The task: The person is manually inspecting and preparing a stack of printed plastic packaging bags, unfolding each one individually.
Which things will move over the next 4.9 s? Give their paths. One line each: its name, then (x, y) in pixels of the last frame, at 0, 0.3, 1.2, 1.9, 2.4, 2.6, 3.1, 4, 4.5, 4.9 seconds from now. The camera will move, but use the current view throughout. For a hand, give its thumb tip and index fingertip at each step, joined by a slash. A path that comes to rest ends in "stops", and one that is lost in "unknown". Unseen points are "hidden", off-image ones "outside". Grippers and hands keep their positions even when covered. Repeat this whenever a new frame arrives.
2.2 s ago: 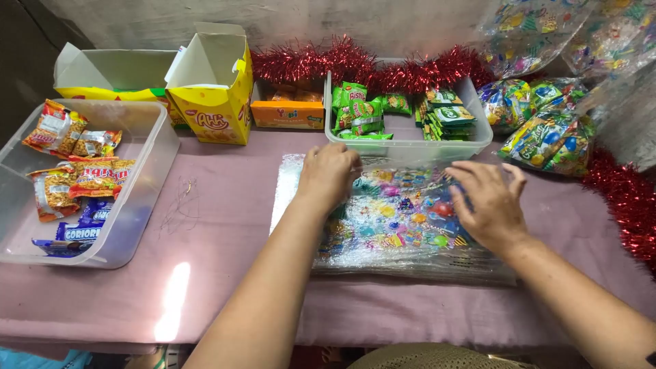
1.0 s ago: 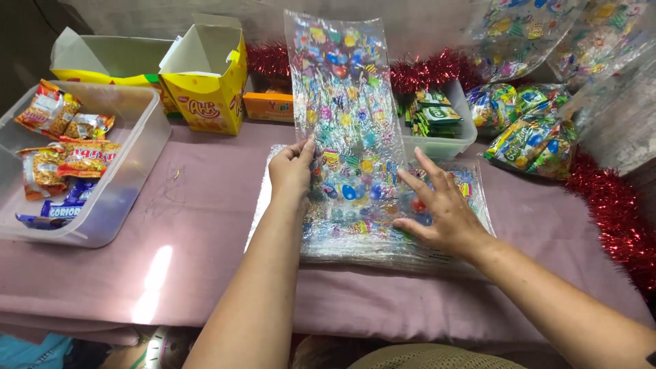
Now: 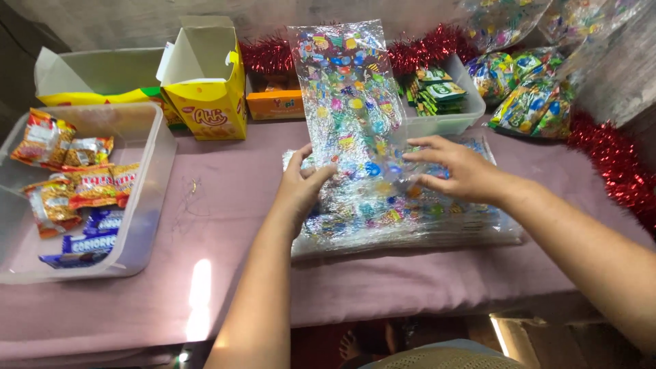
clear plastic bag with colorful balloon print: (352, 111) (350, 113) (352, 118) (355, 116) (354, 116) (354, 115) (355, 115) (385, 104) (387, 97) (383, 94)
left hand: (338, 166)/(311, 152) (333, 183)/(308, 155) (337, 188)/(315, 165) (335, 179)/(313, 162) (333, 181)/(317, 160) (332, 181)/(317, 160) (336, 179)/(320, 159) (354, 162)/(322, 148) (361, 194)/(347, 163) (354, 179)/(355, 184)
right hand: (415, 177)/(405, 158) (415, 194)/(406, 155) (416, 195)/(407, 162) (419, 195)/(409, 161) (415, 199)/(409, 163) (413, 197)/(408, 161) (415, 194)/(409, 160) (423, 178)/(410, 165) (434, 162)/(416, 155) (424, 167)/(421, 155)

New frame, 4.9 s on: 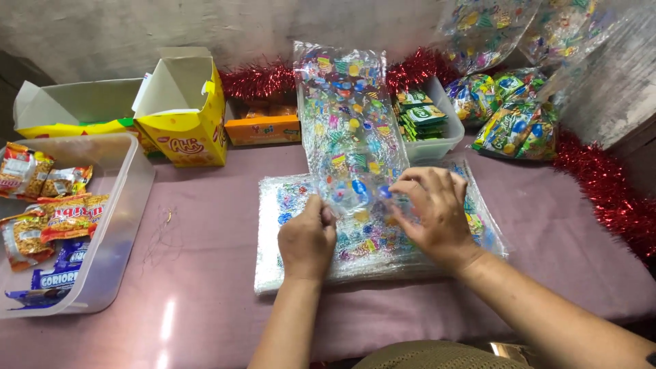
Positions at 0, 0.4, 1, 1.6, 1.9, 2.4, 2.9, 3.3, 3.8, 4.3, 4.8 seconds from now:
clear plastic bag with colorful balloon print: (351, 128) (367, 128) (364, 121) (378, 125) (383, 122) (384, 112) (390, 111) (373, 112) (380, 115) (365, 120) (366, 128)
left hand: (325, 213)/(325, 219) (376, 215)/(341, 186) (365, 211)/(350, 195) (349, 178)/(346, 184) (341, 178)/(337, 175) (367, 182)/(343, 167) (347, 171)/(338, 173) (317, 153)/(332, 155) (359, 183)/(316, 175) (320, 176)/(297, 172) (331, 193)/(303, 175)
right hand: (394, 203)/(390, 191) (393, 190)/(388, 191) (387, 183)/(376, 183) (375, 175)/(372, 176) (374, 166)/(375, 170) (384, 168)/(386, 180) (383, 146)/(393, 167) (382, 138)/(391, 158) (379, 132)/(389, 157) (445, 139)/(432, 143) (421, 174)/(403, 182)

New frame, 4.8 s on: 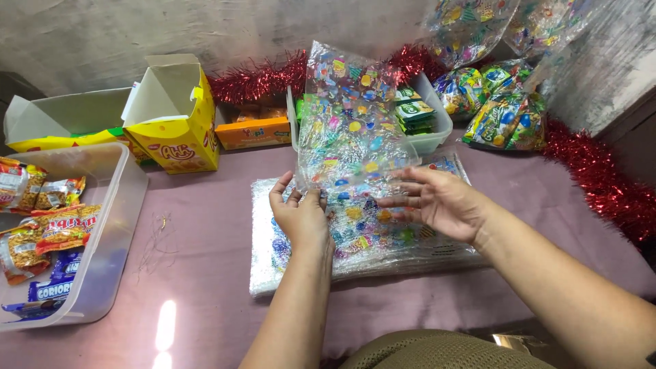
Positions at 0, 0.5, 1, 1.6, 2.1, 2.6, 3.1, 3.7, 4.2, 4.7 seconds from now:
clear plastic bag with colorful balloon print: (352, 125) (364, 133) (369, 127) (367, 134) (370, 130) (367, 128) (368, 128) (372, 123) stops
left hand: (320, 191)/(292, 175) (330, 186)/(317, 184) (323, 190)/(309, 192) (334, 199)/(317, 192) (332, 208)/(316, 193) (329, 199)/(314, 186) (326, 202)/(320, 201) (331, 200)/(333, 194) (333, 191)/(327, 191) (330, 194)/(333, 194)
right hand: (408, 168)/(391, 178) (416, 174)/(409, 167) (412, 163)/(412, 163) (404, 182)/(413, 144) (416, 163)/(421, 168) (418, 169)/(417, 171) (424, 170)/(426, 172) (427, 170)/(429, 174) (420, 164)/(429, 173) (424, 153)/(431, 163)

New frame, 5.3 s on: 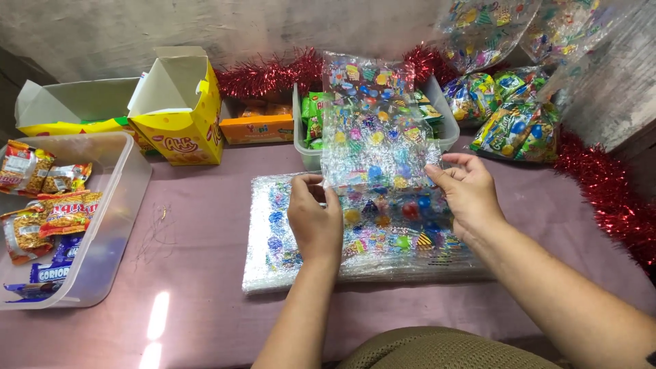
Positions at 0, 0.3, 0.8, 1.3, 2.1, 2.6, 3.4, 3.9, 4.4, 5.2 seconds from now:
clear plastic bag with colorful balloon print: (377, 127) (376, 133) (372, 136) (365, 131) (368, 133) (359, 131) (360, 140) (363, 141) (370, 142) (372, 137)
left hand: (326, 194)/(320, 182) (340, 198)/(328, 177) (325, 190)/(321, 183) (332, 195)/(323, 187) (323, 194)/(308, 188) (319, 189)/(322, 179) (326, 197)/(312, 184) (329, 203)/(332, 208) (334, 205)/(337, 208) (332, 204)/(331, 206)
right hand: (427, 164)/(444, 157) (433, 154)/(455, 152) (426, 175)/(427, 135) (432, 177)/(421, 166) (420, 178)/(420, 166) (412, 181)/(409, 166) (435, 169)/(439, 139) (425, 177)/(440, 157) (393, 179)/(390, 188) (402, 181)/(430, 163)

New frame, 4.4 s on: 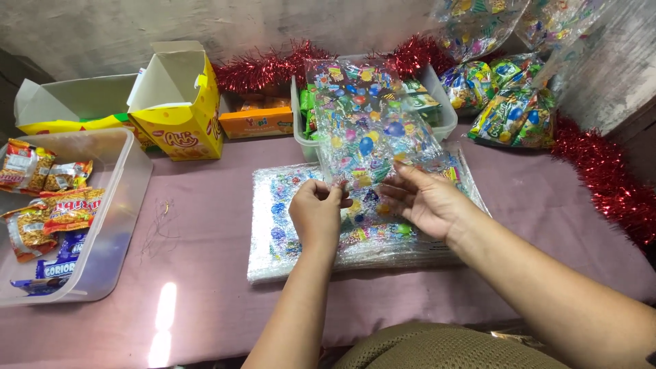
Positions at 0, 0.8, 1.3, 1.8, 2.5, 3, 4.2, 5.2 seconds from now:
clear plastic bag with colorful balloon print: (371, 128) (373, 123) (370, 123) (380, 116) (378, 120) (370, 121) (378, 130) (355, 125)
left hand: (337, 191)/(340, 195) (335, 191)/(334, 193) (328, 184)/(326, 188) (335, 184)/(327, 174) (328, 181)/(327, 175) (323, 192)/(320, 189) (329, 193)/(318, 172) (319, 187)/(311, 178)
right hand: (394, 164)/(392, 174) (404, 166)/(431, 148) (414, 160)/(414, 169) (428, 161)/(428, 171) (420, 166)/(423, 162) (424, 161)/(440, 140) (436, 155)/(431, 159) (429, 154)/(436, 114)

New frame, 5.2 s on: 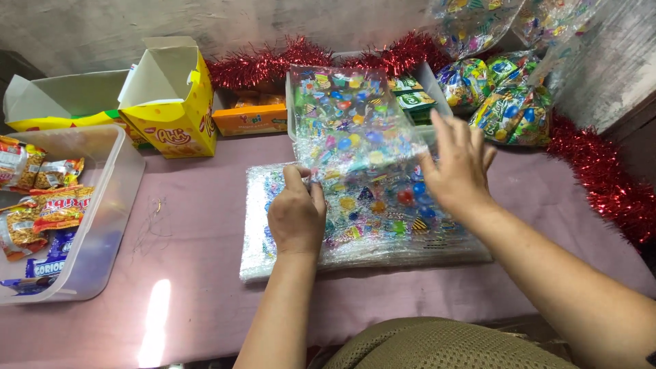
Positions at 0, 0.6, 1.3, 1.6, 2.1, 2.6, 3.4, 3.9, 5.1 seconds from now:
clear plastic bag with colorful balloon print: (351, 125) (354, 128) (362, 102) (363, 96) (381, 86) (379, 93) (376, 118) (377, 118) (353, 97)
left hand: (314, 188)/(306, 179) (308, 190)/(293, 179) (310, 182)/(313, 180) (316, 178)/(319, 176) (325, 177)/(327, 173) (333, 168)/(330, 167) (311, 178)/(311, 176) (313, 176)/(313, 168) (300, 179)/(290, 171)
right hand: (425, 154)/(433, 114) (404, 171)/(408, 171) (403, 170)/(416, 161) (419, 129)/(415, 146) (369, 170)/(370, 181) (372, 171)/(372, 185) (407, 157)/(431, 133) (397, 171)/(409, 158) (403, 156)/(400, 156)

